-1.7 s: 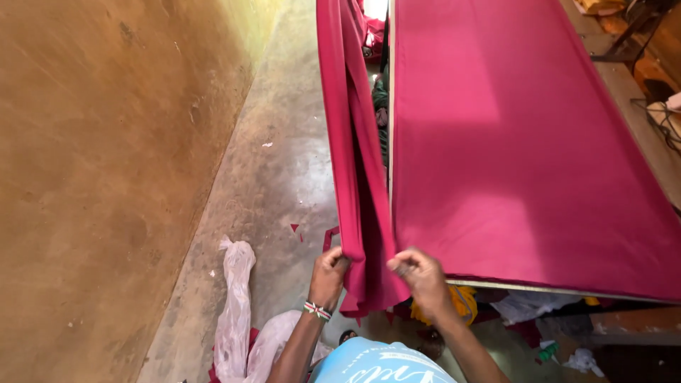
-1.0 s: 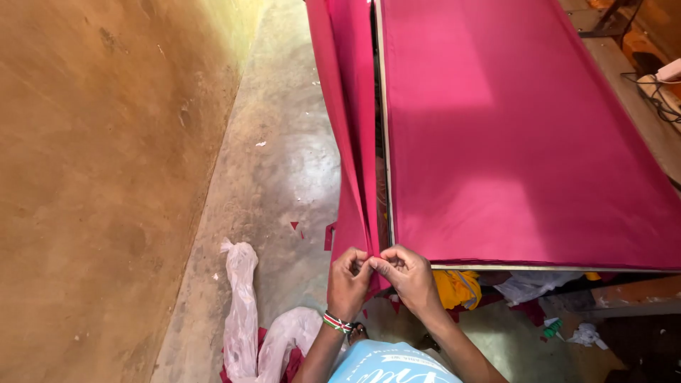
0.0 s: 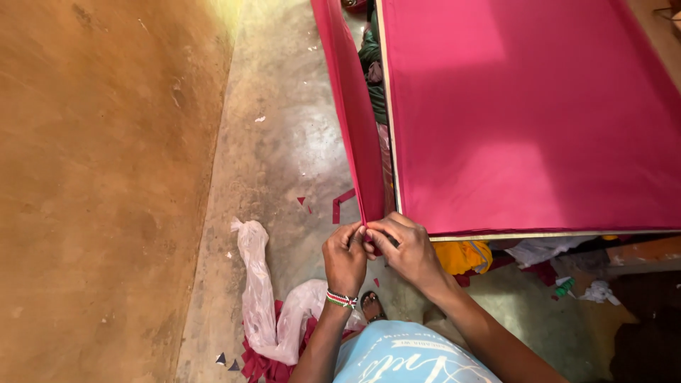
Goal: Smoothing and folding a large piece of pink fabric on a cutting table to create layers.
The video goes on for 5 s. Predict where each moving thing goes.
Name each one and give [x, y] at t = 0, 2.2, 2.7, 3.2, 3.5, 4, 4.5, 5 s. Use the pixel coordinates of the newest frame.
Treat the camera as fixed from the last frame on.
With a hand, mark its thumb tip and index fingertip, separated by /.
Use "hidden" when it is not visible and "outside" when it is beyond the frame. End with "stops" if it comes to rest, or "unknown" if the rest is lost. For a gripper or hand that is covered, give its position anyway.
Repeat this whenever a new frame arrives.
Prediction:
pink fabric sheet: [356, 112] [128, 96] [244, 53] [459, 61] [515, 51] [540, 63] [545, 73] [541, 80]
right hand: [371, 229]/[367, 225] [301, 250]/[295, 250] [430, 200]/[437, 213] [660, 173]/[658, 175] outside outside outside outside

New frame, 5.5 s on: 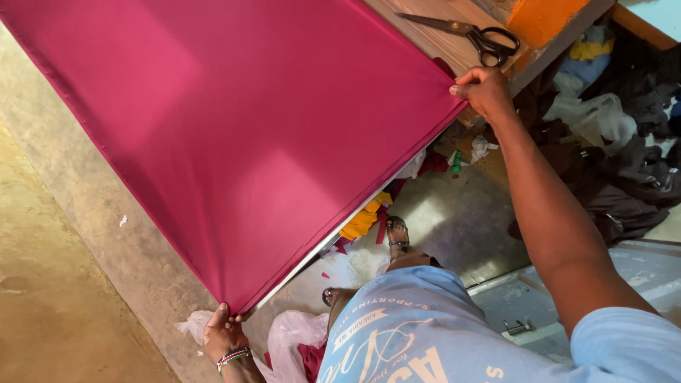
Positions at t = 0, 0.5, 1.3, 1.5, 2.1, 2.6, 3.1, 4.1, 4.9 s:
pink fabric sheet: [234, 112] [234, 112] [239, 93] [238, 102] [260, 107] [260, 102] [253, 96] [196, 40] [196, 40]
left hand: [226, 305]/[222, 313] [230, 310]/[224, 313] [232, 311]/[226, 317] [229, 309]/[229, 313] [248, 262]/[217, 257] stops
right hand: [451, 90]/[457, 87] [455, 92]/[463, 93] [457, 95]/[465, 95] [456, 96]/[464, 95] [456, 93]/[464, 91] [455, 91]/[460, 83] [458, 90]/[463, 80] [388, 42]/[383, 20] [369, 49]/[364, 26]

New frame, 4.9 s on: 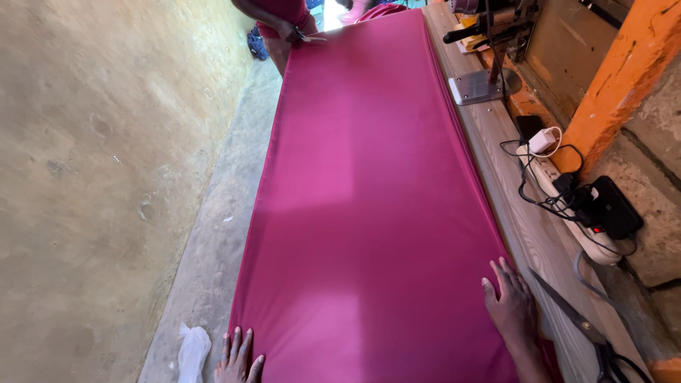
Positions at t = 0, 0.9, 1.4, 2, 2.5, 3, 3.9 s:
left hand: [263, 358]/[249, 331] [496, 255]/[487, 234] [504, 263]/[503, 234] [503, 270]/[503, 245] unknown
right hand: [485, 282]/[492, 262] [485, 282]/[495, 269] [465, 198]/[469, 189] [442, 165]/[455, 150] [442, 163]/[452, 150] [434, 153]/[453, 139] [437, 124]/[447, 111]

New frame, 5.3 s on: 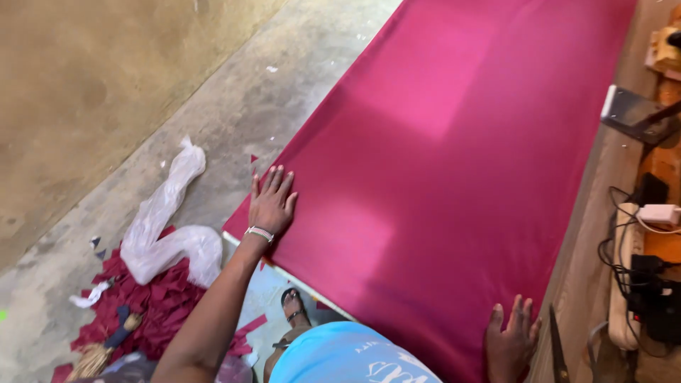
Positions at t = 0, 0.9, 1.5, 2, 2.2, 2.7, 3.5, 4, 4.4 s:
pink fabric sheet: hidden hidden hidden hidden hidden hidden outside outside [148, 67]
left hand: [293, 196]/[290, 175] [279, 198]/[276, 180] [278, 198]/[276, 180] [278, 200]/[275, 181] [279, 198]/[276, 180] [256, 196]/[263, 184] [208, 218]/[209, 220] [102, 16]/[159, 29] [155, 115]/[157, 130]
right hand: [498, 313]/[522, 301] [502, 314]/[524, 302] [502, 315]/[525, 302] [501, 315]/[523, 303] [502, 315]/[524, 304] [288, 229]/[293, 217] [187, 248]/[199, 238] [242, 126]/[259, 109] [170, 133]/[196, 132]

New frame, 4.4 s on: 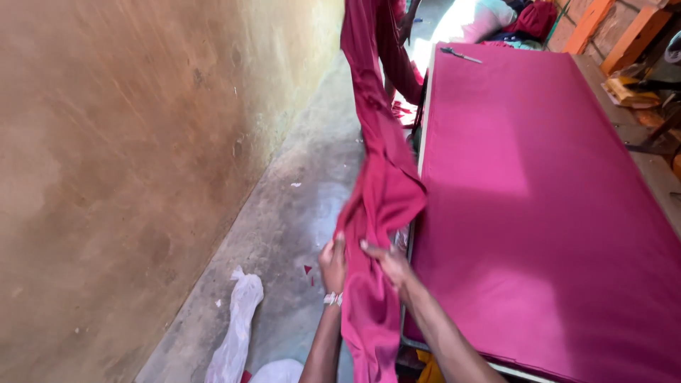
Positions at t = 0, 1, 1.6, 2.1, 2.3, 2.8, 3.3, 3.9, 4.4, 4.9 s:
pink fabric sheet: [381, 191] [363, 235] [370, 204] [407, 204] [428, 211] [419, 210] [432, 208] [428, 192] [415, 207] [399, 237]
left hand: [342, 234]/[345, 247] [252, 286]/[259, 288] [368, 311]/[363, 302] [361, 291]/[363, 278] [340, 284]/[344, 271] [347, 294]/[346, 305] [386, 309]/[388, 315] [378, 312]/[378, 326] [381, 309]/[383, 312] [381, 311]/[384, 310]
right hand: [364, 245]/[366, 240] outside/[460, 369] [362, 371]/[371, 380] [399, 312]/[412, 314] [462, 280]/[471, 299] [427, 320]/[442, 334] [399, 332]/[401, 333] [390, 330]/[389, 334] [391, 326]/[391, 326] [385, 326]/[388, 332]

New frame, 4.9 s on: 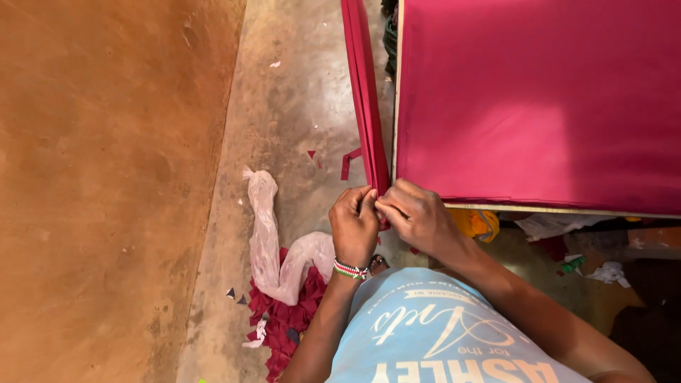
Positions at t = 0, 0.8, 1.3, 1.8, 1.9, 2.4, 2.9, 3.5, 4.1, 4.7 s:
pink fabric sheet: [365, 106] [351, 104] [119, 76] [202, 18] [282, 12] [486, 35] [557, 49] [567, 57] [561, 84] [555, 104]
left hand: [373, 190]/[376, 188] [326, 183]/[333, 193] unknown
right hand: [379, 204]/[382, 209] [373, 228]/[370, 219] [330, 194]/[317, 198] [445, 168]/[447, 168] [495, 156]/[497, 155] outside outside outside outside outside

